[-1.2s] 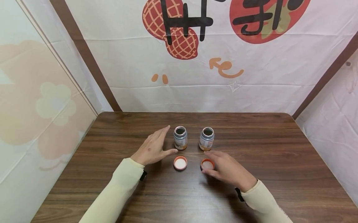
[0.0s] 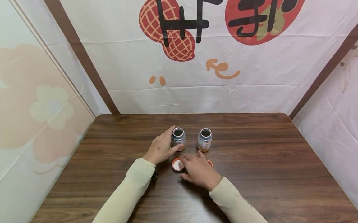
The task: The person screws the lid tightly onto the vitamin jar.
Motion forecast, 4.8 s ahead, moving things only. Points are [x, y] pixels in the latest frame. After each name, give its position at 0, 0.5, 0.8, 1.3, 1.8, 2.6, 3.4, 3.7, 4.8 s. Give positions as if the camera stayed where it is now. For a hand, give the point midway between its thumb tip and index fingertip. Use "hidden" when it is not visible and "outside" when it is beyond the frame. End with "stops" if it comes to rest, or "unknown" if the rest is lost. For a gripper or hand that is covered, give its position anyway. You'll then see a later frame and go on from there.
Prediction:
gray vitamin jar: [178, 139] [178, 139] [178, 139] [177, 141] [177, 143] [175, 149] [175, 153] stops
gray lid with orange inside: [177, 165] [177, 165] [175, 166] [176, 167] [178, 167] [184, 163] [188, 161] [189, 161] [193, 160]
left hand: [171, 135] [171, 135] [171, 136] [172, 139] [171, 141] [170, 148] [171, 153] [172, 153] [173, 155]
right hand: [172, 166] [170, 166] [170, 167] [172, 170] [173, 169] [177, 164] [181, 163] [182, 162] [184, 160]

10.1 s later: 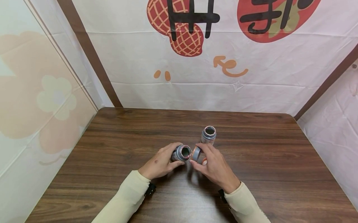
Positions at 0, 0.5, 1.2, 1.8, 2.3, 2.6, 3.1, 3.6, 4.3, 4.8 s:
gray lid with orange inside: [197, 154] [196, 154] [195, 154] [194, 153] [194, 153] [193, 153] [192, 153] [191, 153] stops
right hand: [186, 153] [185, 152] [184, 151] [184, 153] [183, 153] [183, 152] [181, 151] [179, 151] stops

